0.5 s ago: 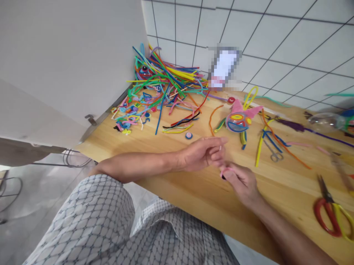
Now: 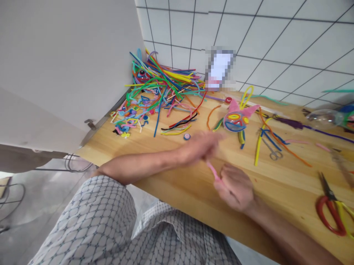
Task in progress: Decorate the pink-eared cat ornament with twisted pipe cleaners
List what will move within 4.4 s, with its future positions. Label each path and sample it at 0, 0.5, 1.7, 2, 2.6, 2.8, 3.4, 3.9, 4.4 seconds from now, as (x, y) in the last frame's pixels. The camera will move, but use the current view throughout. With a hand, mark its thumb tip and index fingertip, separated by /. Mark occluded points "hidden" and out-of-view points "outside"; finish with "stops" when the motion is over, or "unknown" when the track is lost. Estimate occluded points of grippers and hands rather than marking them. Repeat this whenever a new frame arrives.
long pink pipe cleaner: (212, 170) (201, 149) (218, 156) (224, 151) (224, 150) (223, 152) (213, 140) (181, 109) (163, 104)
short black pipe cleaner: hidden hidden (224, 161) (231, 154) (207, 157) (207, 157) (207, 157) (207, 158) (221, 155)
left hand: (222, 123)/(201, 135) (199, 93)/(186, 109) (216, 148)/(206, 152) (218, 147)/(210, 151) (215, 140)/(208, 144) (213, 140)/(207, 143) (203, 126)/(198, 127) (193, 112)/(190, 109) (221, 160)/(215, 158)
right hand: (215, 179)/(226, 195) (210, 174)/(226, 185) (221, 166)/(222, 169) (239, 155)/(236, 157) (239, 156)/(241, 168) (232, 162)/(244, 173) (226, 156)/(225, 164) (208, 160)/(207, 158) (222, 156)/(222, 152)

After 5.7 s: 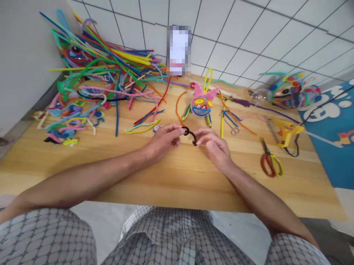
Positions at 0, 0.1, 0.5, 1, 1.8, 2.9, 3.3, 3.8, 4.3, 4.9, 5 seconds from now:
short black pipe cleaner: (191, 133) (192, 132) (193, 140) (195, 131) (201, 139) (204, 167) (210, 166) (220, 153) (229, 140) stops
kinked black pipe cleaner: (49, 140) (49, 140) (49, 140) (49, 140) (49, 140) (49, 140) (49, 140) (49, 140) (44, 145) (143, 145) (158, 143)
kinked pink pipe cleaner: (55, 138) (55, 138) (55, 138) (55, 138) (55, 138) (55, 138) (55, 138) (51, 141) (47, 144) (139, 142) (143, 141)
blue and yellow pipe cleaner coils: (67, 140) (67, 140) (67, 140) (67, 140) (67, 140) (67, 140) (67, 140) (67, 140) (65, 145) (141, 135) (158, 136)
left hand: (187, 131)/(183, 132) (188, 133)/(182, 133) (192, 140)/(187, 143) (189, 131)/(180, 134) (188, 146)/(184, 145) (179, 170)/(181, 175) (188, 173)/(190, 176) (121, 146)/(124, 143) (51, 145)/(57, 141) (146, 138)/(139, 141) (162, 139)/(155, 143)
right hand: (204, 139)/(198, 141) (204, 133)/(196, 137) (195, 139)/(195, 147) (203, 134)/(205, 138) (212, 132)/(207, 133) (224, 166)/(225, 172) (230, 161)/(232, 165) unknown

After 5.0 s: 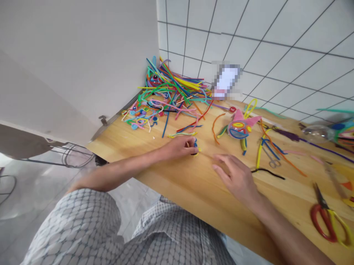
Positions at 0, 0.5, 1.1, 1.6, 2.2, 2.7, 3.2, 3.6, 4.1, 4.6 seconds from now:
long pink pipe cleaner: (174, 108) (174, 108) (187, 110) (202, 118) (197, 115) (197, 115) (197, 115) (197, 115) (198, 119) (208, 121)
short black pipe cleaner: (268, 171) (268, 171) (268, 171) (268, 171) (268, 171) (259, 170) (304, 167) stops
black pipe cleaner: hidden hidden (187, 111) (249, 170) outside (307, 174) stops
kinked pink pipe cleaner: (184, 146) (197, 148) (197, 148) (197, 148) (197, 148) (197, 148) (197, 148) (197, 148) (183, 132) (205, 147)
blue and yellow pipe cleaner coils: (196, 146) (200, 152) (200, 152) (191, 150) (180, 139) (185, 144) (179, 139) (177, 138) (182, 133) (202, 148)
left hand: (199, 149)/(191, 150) (175, 108)/(174, 109) (183, 114)/(183, 115) (226, 166)/(224, 164) (188, 127)/(189, 131) (185, 143)/(185, 144) (184, 133)/(182, 135) (176, 122)/(177, 113) (190, 125)/(188, 131) (210, 136)/(212, 140)
right hand: (215, 165)/(213, 159) (214, 165)/(211, 158) (219, 160)/(218, 152) (249, 170)/(238, 168) outside (266, 171)/(263, 172) (254, 164)/(252, 162) (214, 162)/(211, 163) (209, 159)/(207, 154) (204, 148)/(205, 144)

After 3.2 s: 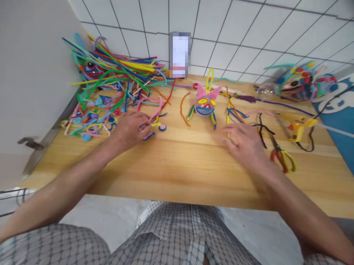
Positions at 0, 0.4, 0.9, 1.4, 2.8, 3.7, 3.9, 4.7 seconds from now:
long pink pipe cleaner: (159, 102) (159, 102) (158, 106) (172, 106) (165, 110) (162, 110) (162, 109) (160, 105)
kinked black pipe cleaner: hidden hidden hidden hidden (182, 139) (192, 147) (193, 148) (190, 143)
kinked pink pipe cleaner: (167, 138) (167, 138) (145, 127) (175, 135) (184, 139) (191, 146) (190, 146) (186, 140)
blue and yellow pipe cleaner coils: (148, 135) (145, 134) (145, 128) (172, 137) (178, 138) (175, 141) (174, 142) (150, 126)
left hand: (151, 127)/(149, 129) (137, 116)/(135, 106) (150, 116)/(151, 124) (176, 122)/(181, 125) (182, 142)/(176, 147) (173, 140)/(169, 144) (171, 141)/(168, 145) (145, 124)/(143, 128)
right hand: (223, 136)/(221, 135) (188, 147)/(187, 148) (181, 146)/(178, 142) (173, 137)/(173, 132) (182, 138)/(181, 140) (199, 151)/(209, 161) (201, 154)/(213, 163) (213, 154)/(219, 161)

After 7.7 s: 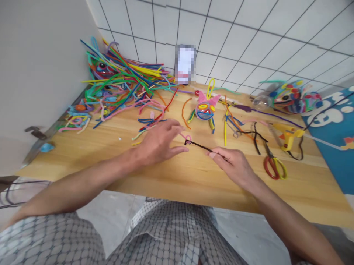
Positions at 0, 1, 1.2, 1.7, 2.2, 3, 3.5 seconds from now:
kinked black pipe cleaner: (200, 146) (186, 135) (185, 141) (187, 135) (185, 145) (146, 89) (146, 89)
kinked pink pipe cleaner: (188, 138) (180, 138) (182, 140) (181, 141) (183, 148) (187, 143) (198, 154)
left hand: (183, 141)/(182, 130) (185, 136)/(183, 138) (183, 141)/(183, 143) (181, 143)/(183, 144) (176, 128)/(175, 132) (187, 148)/(189, 152) (192, 155)/(193, 158)
right hand: (209, 154)/(207, 160) (188, 142)/(190, 136) (186, 140)/(186, 143) (185, 146)/(183, 148) (183, 140)/(186, 144) (188, 141)/(189, 140) (206, 147)/(210, 148)

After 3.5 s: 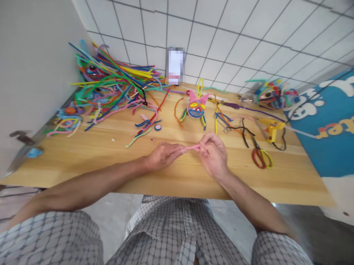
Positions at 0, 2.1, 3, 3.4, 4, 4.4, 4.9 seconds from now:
kinked black pipe cleaner: (141, 90) (141, 90) (141, 90) (165, 105) (211, 136) (218, 138) (213, 138)
kinked pink pipe cleaner: (191, 148) (147, 110) (149, 107) (147, 105) stops
left hand: (187, 151)/(188, 154) (152, 116)/(152, 117) (146, 102)/(143, 105) unknown
right hand: (199, 142)/(203, 143) (148, 177)/(152, 177) (159, 137)/(157, 131) (171, 140)/(169, 139) (200, 135)/(194, 140) (212, 134)/(203, 140) (206, 135)/(198, 144)

